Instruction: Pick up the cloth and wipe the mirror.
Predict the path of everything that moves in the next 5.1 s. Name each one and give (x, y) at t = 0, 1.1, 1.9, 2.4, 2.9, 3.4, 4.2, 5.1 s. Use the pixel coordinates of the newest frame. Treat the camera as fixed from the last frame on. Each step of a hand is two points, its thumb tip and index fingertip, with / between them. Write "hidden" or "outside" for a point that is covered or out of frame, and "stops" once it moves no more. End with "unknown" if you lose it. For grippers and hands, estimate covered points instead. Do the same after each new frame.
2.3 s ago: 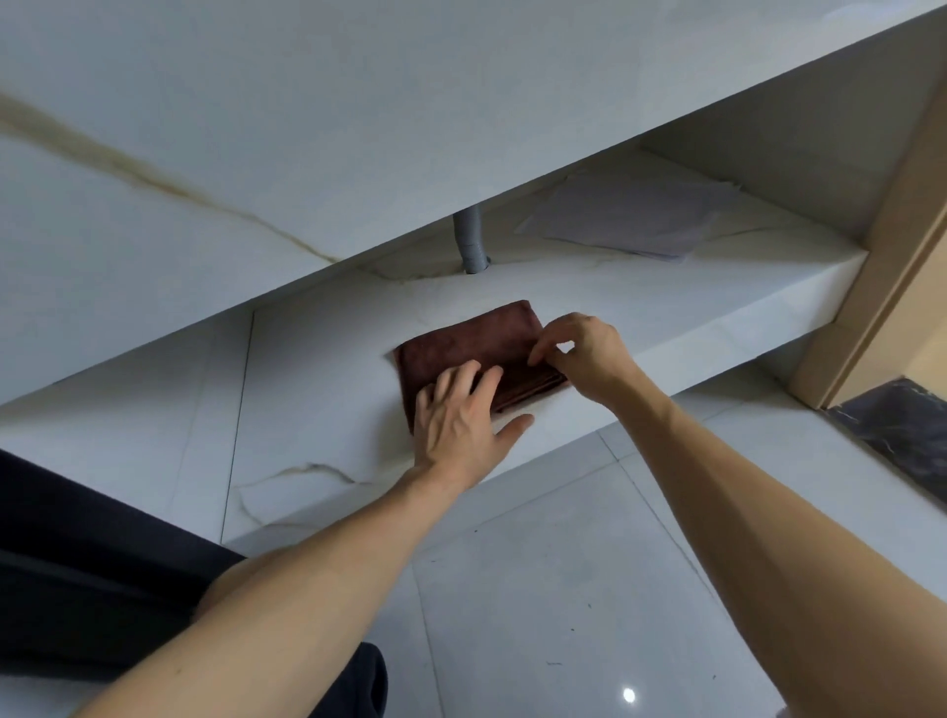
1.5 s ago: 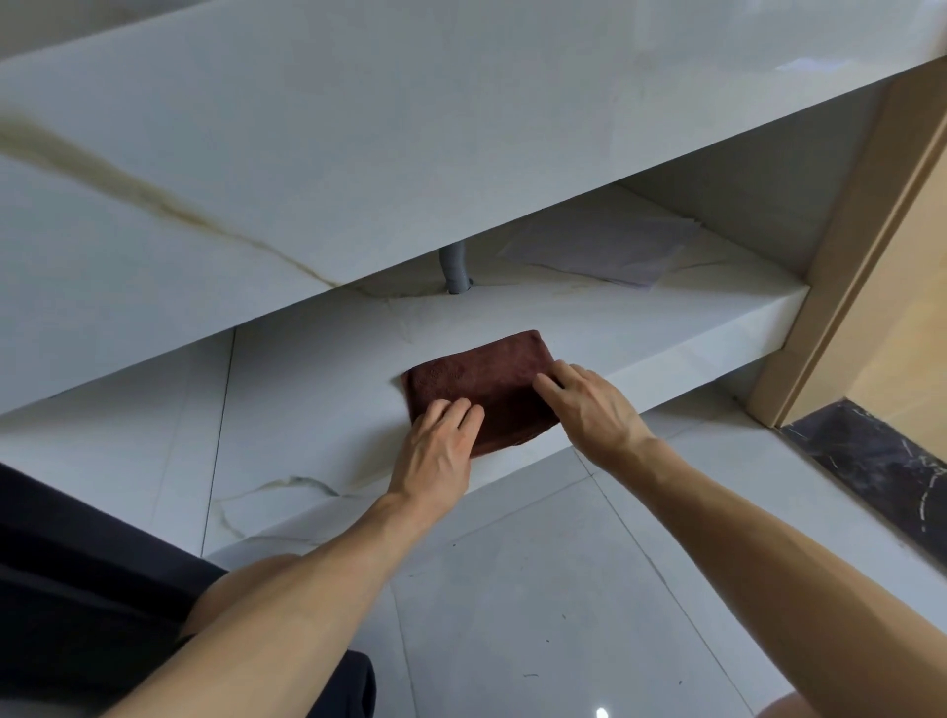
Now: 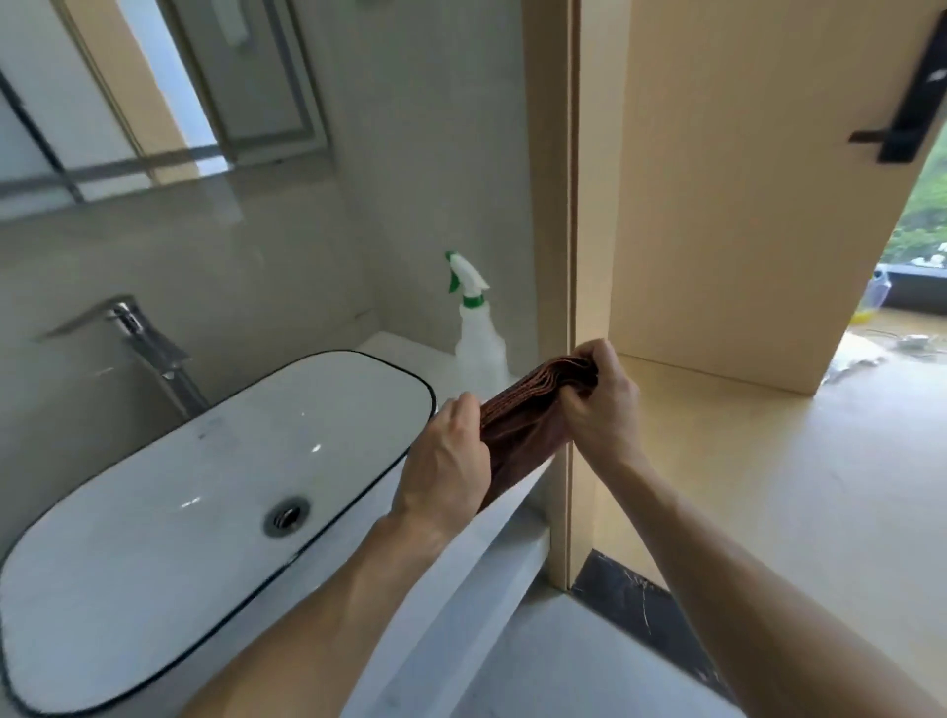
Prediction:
folded brown cloth: (530, 423) outside outside outside outside outside hidden hidden
left hand: (455, 431)/(473, 426) outside outside outside outside unknown
right hand: (572, 391)/(572, 372) outside outside outside outside unknown

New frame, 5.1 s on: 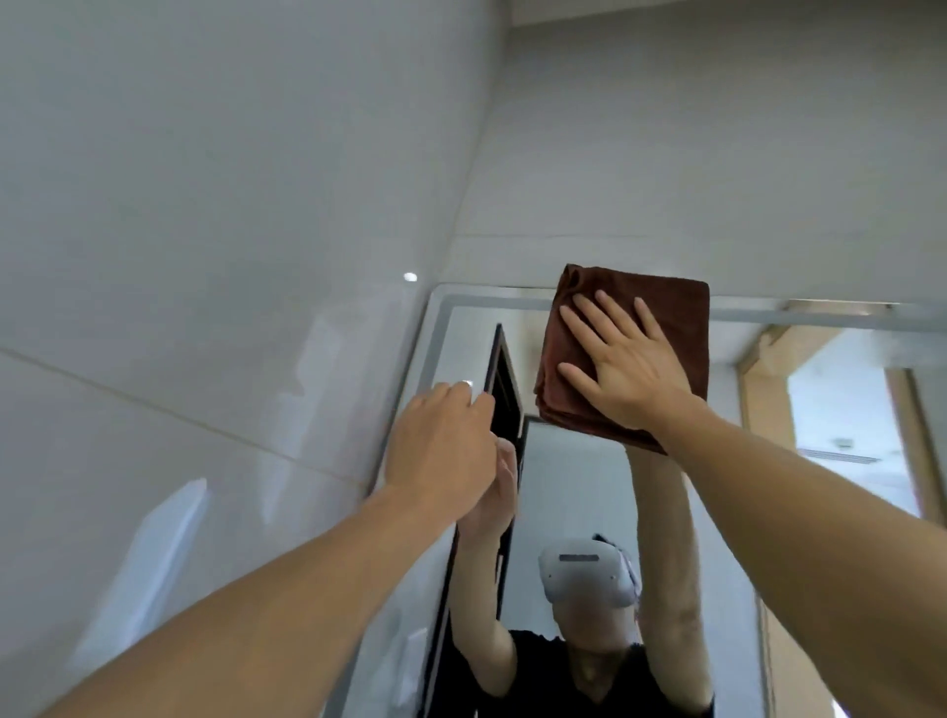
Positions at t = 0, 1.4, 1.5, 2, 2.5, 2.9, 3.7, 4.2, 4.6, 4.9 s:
folded brown cloth: (624, 355) outside outside (844, 505) outside outside (779, 680) outside outside outside
left hand: (483, 417)/(487, 412) (869, 514)/(858, 460) (811, 509)/(803, 453) (771, 570)/(759, 530) outside outside (710, 570)/(689, 533) outside/(938, 638) outside outside
right hand: (563, 359)/(567, 306) outside outside (775, 537)/(752, 457) outside outside outside/(678, 611) outside/(904, 643) outside outside

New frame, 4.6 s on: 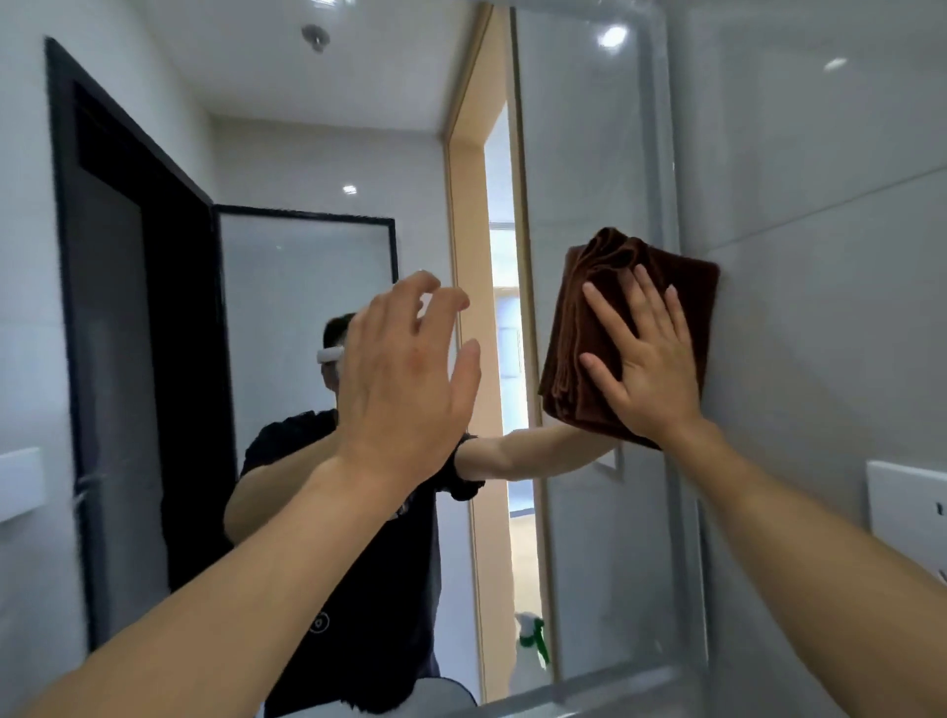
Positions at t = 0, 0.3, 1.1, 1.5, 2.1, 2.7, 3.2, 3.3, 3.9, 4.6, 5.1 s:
folded brown cloth: (630, 336) (596, 368) (191, 547) (516, 507) (603, 557) outside (569, 681) (623, 656) (443, 658) outside outside
left hand: (466, 342)/(456, 311) (394, 370)/(390, 336) outside (299, 537)/(299, 486) (390, 589)/(389, 531) (109, 579)/(105, 543) (361, 612)/(361, 568) (418, 610)/(415, 566) (302, 615)/(308, 577) outside (138, 659)/(72, 641)
right hand: (583, 344)/(594, 281) (544, 376)/(563, 310) (109, 609)/(91, 520) (462, 528)/(470, 456) (554, 551)/(592, 493) outside (518, 716)/(511, 645) (580, 665)/(588, 599) (376, 715)/(363, 642) outside (190, 624)/(102, 562)

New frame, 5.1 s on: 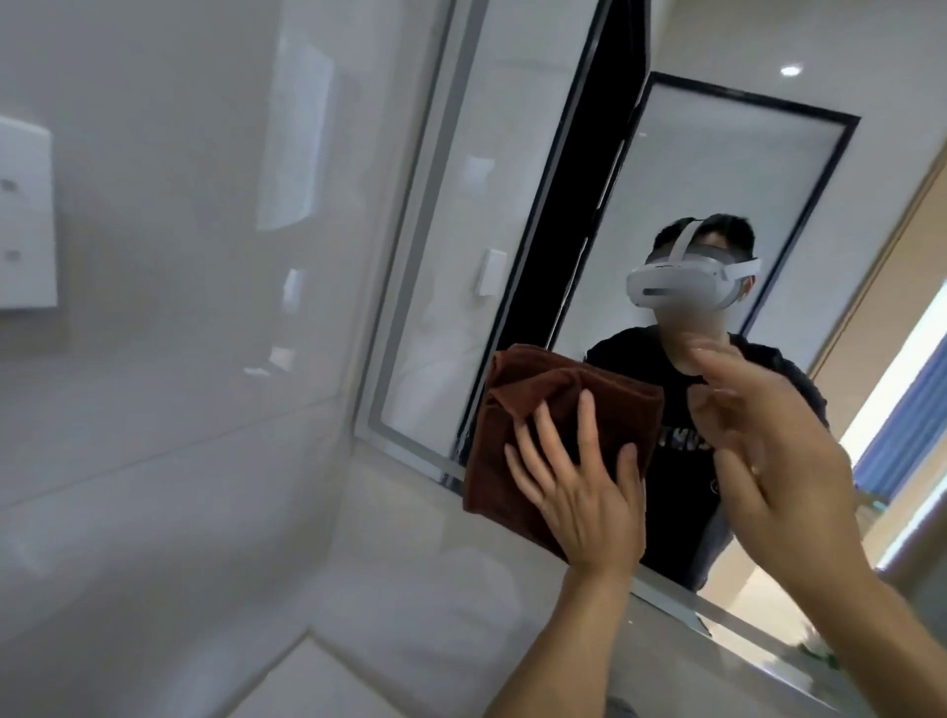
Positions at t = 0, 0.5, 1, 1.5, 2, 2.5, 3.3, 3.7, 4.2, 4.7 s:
folded brown cloth: (559, 447) (405, 419) (603, 443) (480, 334) (569, 300) (873, 275) (544, 174) (626, 99) outside outside
left hand: (623, 438)/(580, 399) (442, 410)/(408, 375) (686, 457)/(664, 395) (535, 349)/(510, 290) (647, 290)/(608, 222) outside (615, 129)/(564, 79) unknown
right hand: (732, 443)/(695, 359) (699, 416)/(664, 336) (757, 412)/(722, 330) (698, 271)/(708, 211) (890, 308)/(913, 219) outside (900, 191)/outside outside (944, 61)/outside outside

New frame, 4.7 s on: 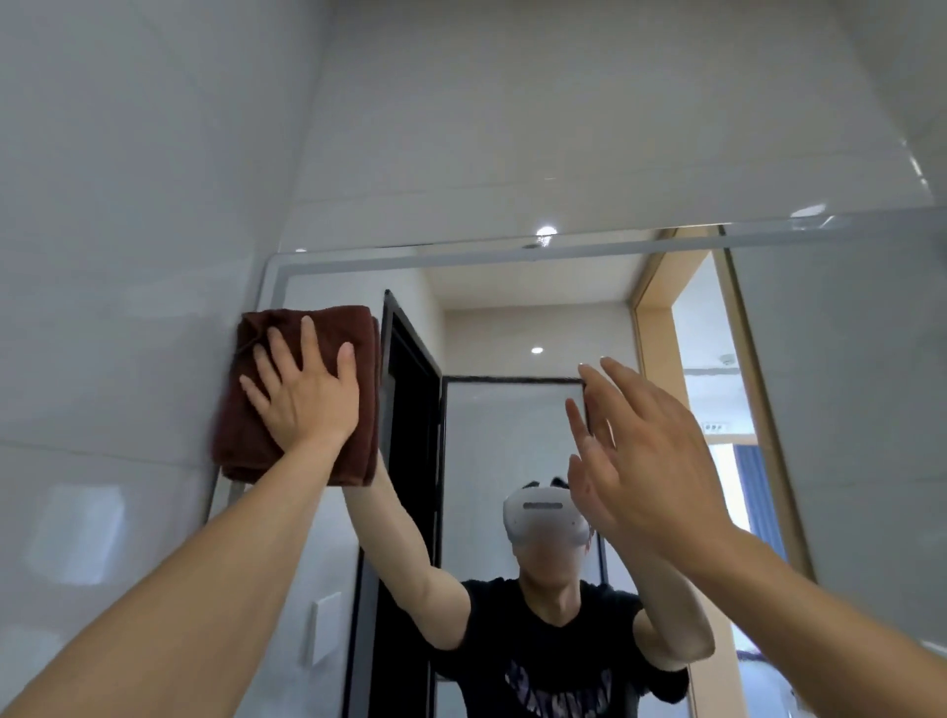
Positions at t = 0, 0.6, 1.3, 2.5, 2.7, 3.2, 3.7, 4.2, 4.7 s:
folded brown cloth: (299, 395) (623, 295) (300, 320) (436, 540) (303, 549) (387, 588) (691, 674) outside outside
left hand: (343, 350)/(303, 325) (684, 292)/(663, 247) (337, 286)/(307, 259) (491, 547)/(480, 474) (356, 529)/(335, 469) (430, 533)/(378, 502) (782, 713)/(746, 617) outside/(369, 642) outside
right hand: (591, 439)/(590, 373) (685, 388)/(677, 325) (528, 412)/(522, 350) (578, 464)/(585, 406) (559, 486)/(566, 423) (728, 560)/(707, 482) (785, 574)/(766, 502) (598, 641)/(587, 565) (566, 677)/(553, 597)

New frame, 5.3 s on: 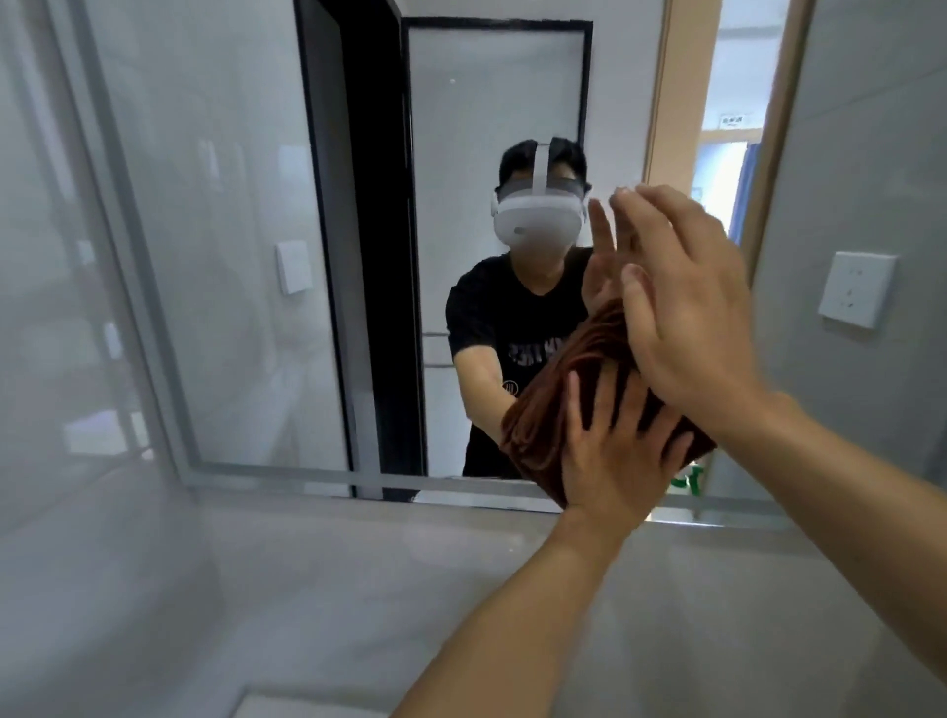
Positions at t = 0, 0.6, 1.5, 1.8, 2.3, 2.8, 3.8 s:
folded brown cloth: (604, 412) (317, 463) (644, 439) (743, 438) (845, 450) (831, 197) (640, 304)
left hand: (673, 423)/(663, 378) (354, 495)/(360, 445) (662, 495)/(715, 444) (756, 500)/(826, 455) (870, 515)/(942, 475) (913, 234)/outside (674, 48)/(703, 38)
right hand: (638, 267)/(632, 195) (429, 301)/(406, 246) (801, 573)/(749, 532) (908, 567)/(861, 501) outside (927, 264)/(946, 196) (602, 288)/(642, 250)

